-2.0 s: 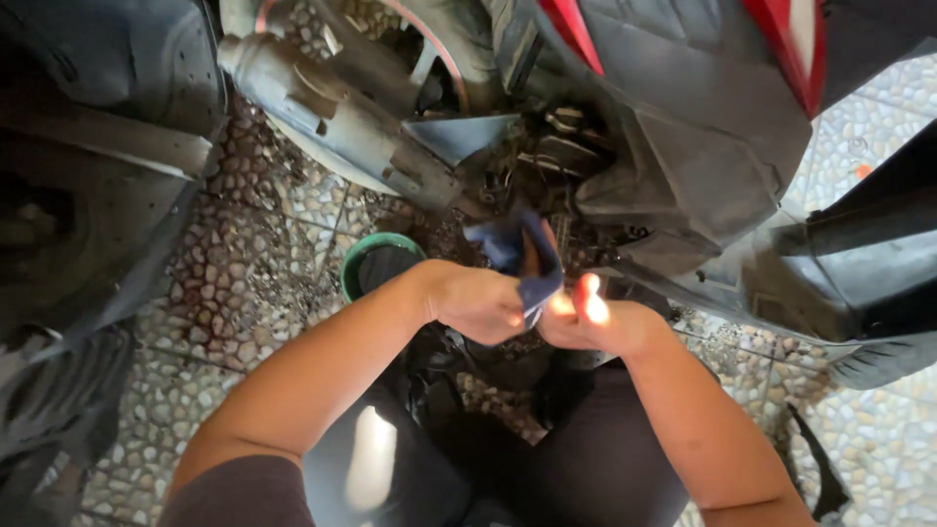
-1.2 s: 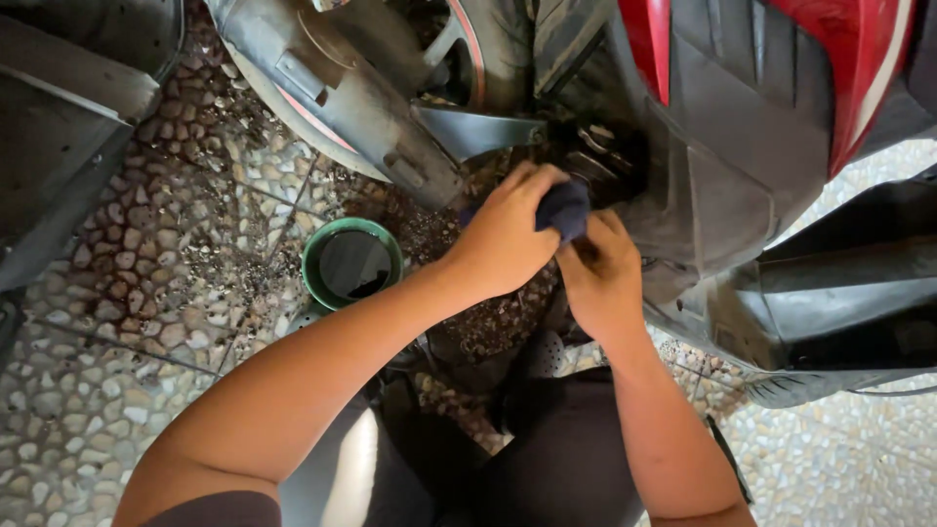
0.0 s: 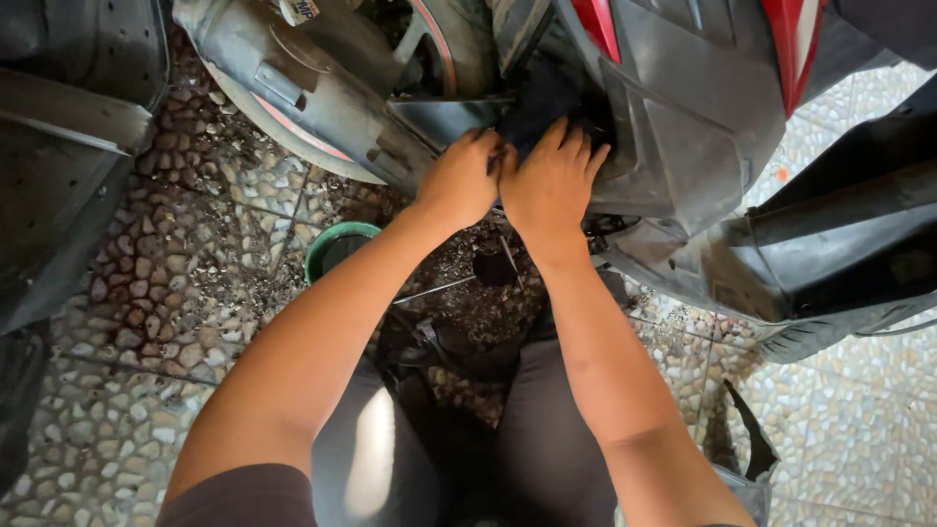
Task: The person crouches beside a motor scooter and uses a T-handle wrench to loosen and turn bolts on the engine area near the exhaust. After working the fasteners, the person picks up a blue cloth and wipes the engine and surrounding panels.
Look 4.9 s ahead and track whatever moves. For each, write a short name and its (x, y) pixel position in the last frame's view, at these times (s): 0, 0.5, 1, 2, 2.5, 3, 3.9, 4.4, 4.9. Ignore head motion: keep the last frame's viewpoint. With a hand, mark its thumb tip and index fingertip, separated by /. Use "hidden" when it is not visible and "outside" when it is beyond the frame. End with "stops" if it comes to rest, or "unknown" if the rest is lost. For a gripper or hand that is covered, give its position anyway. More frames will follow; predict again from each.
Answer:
dark blue cloth: (539, 108) (538, 130) (530, 154) (518, 139) (455, 138) (527, 151) (533, 153) (503, 163) (512, 134)
left hand: (499, 159)/(498, 145) (495, 156)/(492, 146) (493, 160)/(492, 149) (485, 137)/(483, 113) (416, 103)/(410, 79) (538, 159)/(521, 104) (562, 161)/(511, 100) (495, 147)/(500, 105) (575, 163)/(588, 151)
right hand: (510, 149)/(566, 114) (526, 146)/(586, 124) (549, 110)/(604, 110) (503, 189)/(509, 160) (470, 277)/(485, 229) (489, 297)/(492, 256) stops

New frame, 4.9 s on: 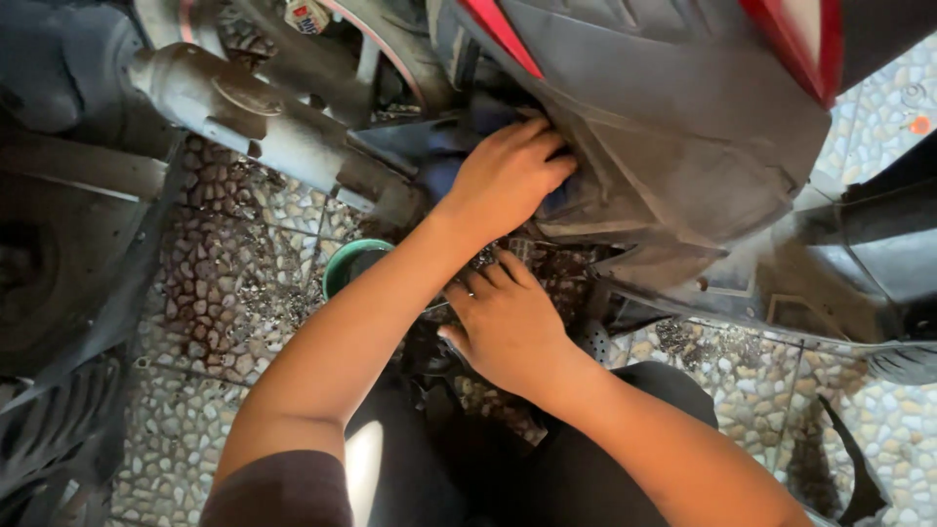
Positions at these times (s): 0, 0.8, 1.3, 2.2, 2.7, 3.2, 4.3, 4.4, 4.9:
dark blue cloth: (476, 151) (479, 136) (548, 149) (516, 186) (507, 183) (495, 179) (503, 205) (497, 192) (504, 201)
left hand: (550, 181)/(568, 164) (534, 167)/(538, 149) (538, 166)/(543, 145) (548, 162)/(480, 82) (530, 161)/(509, 115) (565, 170)/(522, 99) (552, 145)/(522, 49) (527, 143)/(503, 51) (567, 147)/(513, 45)
right hand: (446, 334)/(448, 285) (448, 332)/(458, 284) (447, 332)/(457, 294) (437, 338)/(447, 293) (442, 334)/(452, 297) (441, 324)/(451, 283) (442, 304)/(454, 268) stops

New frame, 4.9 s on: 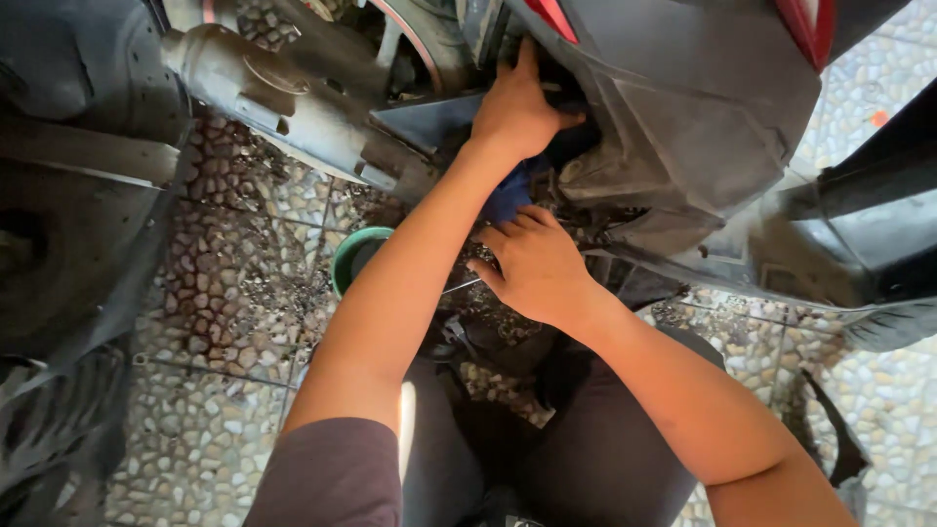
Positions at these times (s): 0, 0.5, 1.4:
dark blue cloth: (520, 176) (481, 147) (509, 153)
left hand: (578, 120)/(526, 27) (456, 82)/(445, 43) (505, 125)/(503, 102)

